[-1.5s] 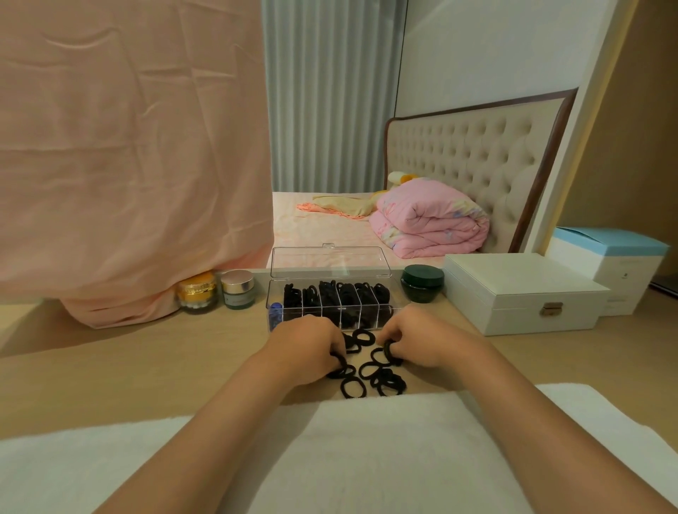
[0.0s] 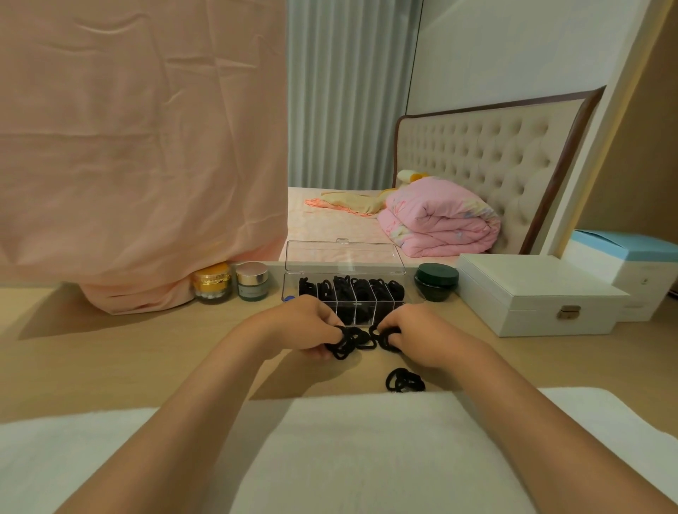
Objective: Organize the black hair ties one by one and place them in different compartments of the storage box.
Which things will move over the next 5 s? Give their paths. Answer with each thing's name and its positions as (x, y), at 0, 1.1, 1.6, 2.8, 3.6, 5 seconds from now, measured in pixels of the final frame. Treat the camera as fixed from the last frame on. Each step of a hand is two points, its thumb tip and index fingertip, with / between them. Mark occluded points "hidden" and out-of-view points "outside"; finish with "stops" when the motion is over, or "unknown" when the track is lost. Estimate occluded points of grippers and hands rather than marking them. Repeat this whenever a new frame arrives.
bunch of black hair ties: (386, 338) (370, 326) (373, 324) (378, 319) (412, 264) (396, 291)
left hand: (335, 335)/(342, 339) (353, 327)/(357, 329) (375, 324)/(383, 323) (374, 310)/(380, 305) (409, 251)/(409, 247) (407, 291)/(409, 273)
right hand: (389, 336)/(371, 326) (372, 325)/(361, 331) (371, 322)/(373, 325) (375, 311)/(372, 303) (411, 258)/(407, 259) (414, 295)/(404, 306)

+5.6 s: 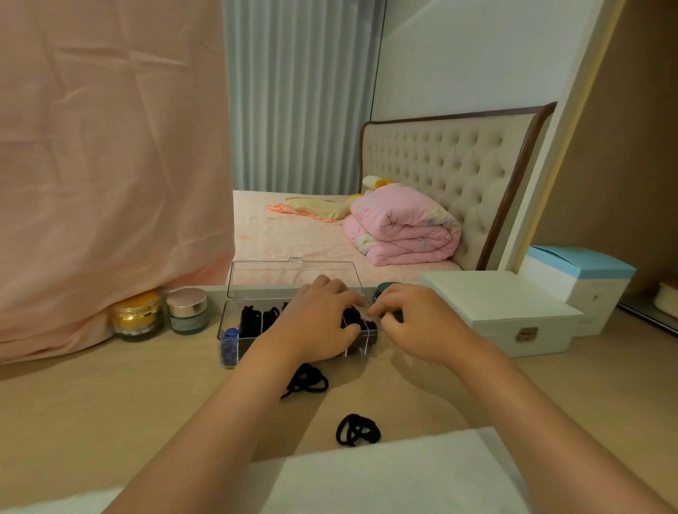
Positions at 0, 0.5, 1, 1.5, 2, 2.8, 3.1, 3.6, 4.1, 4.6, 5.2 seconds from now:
bunch of black hair ties: (306, 380) (309, 381) (311, 382) (313, 382) (330, 400) (304, 383) (314, 387) (315, 363) (316, 359) (316, 361) (347, 389)
small cluster of black hair ties: (358, 430) (358, 430) (345, 414) (346, 417) (357, 384) (313, 385) (325, 389) hidden hidden hidden hidden
left hand: (360, 322)/(366, 299) (328, 392)/(333, 398) (314, 381)/(332, 384) (298, 375)/(320, 364) (334, 413)/(333, 418) (289, 388)/(288, 380) (273, 387)/(293, 376) (285, 356)/(303, 356) (307, 353)/(319, 349) (310, 372)/(319, 350) (301, 397)/(307, 394)
right hand: (383, 314)/(363, 315) (338, 407)/(368, 414) (339, 386)/(336, 387) (350, 403)/(333, 397) (353, 379)/(337, 383) (309, 372)/(291, 373) (323, 383)/(307, 377) (329, 359)/(319, 364) (320, 354)/(315, 357) (318, 365)/(311, 366) (359, 386)/(338, 373)

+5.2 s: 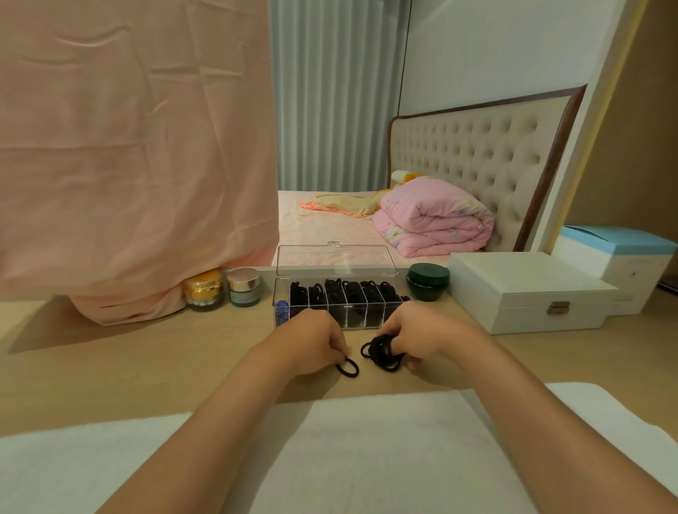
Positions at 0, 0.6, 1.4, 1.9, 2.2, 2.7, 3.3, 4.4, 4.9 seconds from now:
bunch of black hair ties: (385, 352) (362, 321) (395, 277) (398, 282) (395, 286) (403, 287) (407, 295) (400, 293) (399, 294)
left hand: (345, 355)/(350, 354) (351, 325)/(352, 326) (385, 277)/(387, 271) (384, 278)/(387, 265) (391, 286)/(395, 267) (399, 289)/(404, 281) (406, 284)/(410, 285) (405, 298)/(404, 280) (405, 295)/(407, 289)
right hand: (396, 349)/(376, 338) (364, 326)/(354, 325) (392, 278)/(388, 278) (410, 281)/(401, 282) (407, 284)/(403, 279) (416, 282)/(399, 284) (410, 295)/(407, 300) (409, 286)/(402, 265) (417, 296)/(399, 294)

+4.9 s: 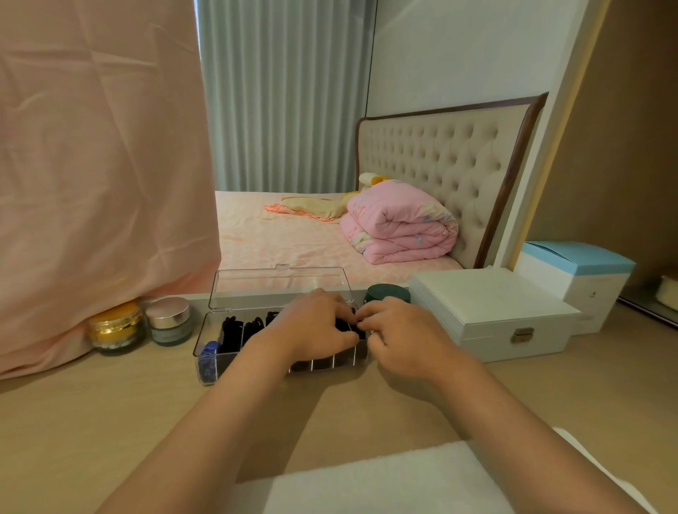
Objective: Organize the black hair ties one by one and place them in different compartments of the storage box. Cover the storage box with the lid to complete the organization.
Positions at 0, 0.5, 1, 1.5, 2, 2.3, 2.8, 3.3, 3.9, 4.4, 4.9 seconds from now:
black hair tie: (388, 369) (388, 369) (388, 369) (388, 369) (388, 369) (388, 369) (365, 362) (276, 278) (218, 330) (220, 331) hidden
black hair tie: hidden (435, 356) (437, 363) (428, 365) (405, 336) (370, 344) (345, 330) (272, 277) (214, 331) (215, 332) hidden
left hand: (358, 330)/(361, 319) (365, 335)/(358, 316) (387, 349)/(376, 343) (387, 368)/(386, 369) (395, 318)/(396, 305) (369, 325)/(372, 333) (340, 318)/(343, 316) (274, 274)/(283, 264) (209, 314)/(217, 314) (213, 327)/(232, 326) (215, 298)/(218, 272)
right hand: (372, 331)/(353, 326) (414, 302)/(384, 298) (449, 367)/(430, 374) (428, 359)/(412, 354) (403, 323)/(396, 305) (389, 351)/(378, 347) (370, 346)/(371, 357) (281, 268)/(284, 267) (230, 326)/(238, 330) (243, 306)/(233, 307) (265, 291)/(240, 291)

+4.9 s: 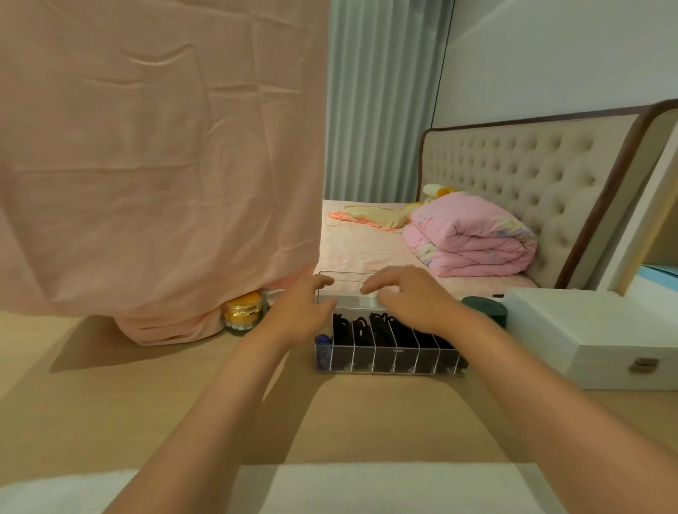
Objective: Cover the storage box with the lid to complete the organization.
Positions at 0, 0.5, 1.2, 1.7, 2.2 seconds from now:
clear storage box with hinged lid: (388, 341) (387, 341) (393, 345) (390, 340) (373, 321)
left hand: (334, 295)/(333, 272) (346, 274)/(331, 256) (326, 332)/(338, 306) (338, 342)/(341, 307) (327, 319)/(331, 297)
right hand: (381, 292)/(357, 290) (443, 292)/(433, 269) (459, 339)/(453, 312) (447, 356)/(439, 314) (419, 327)/(413, 300)

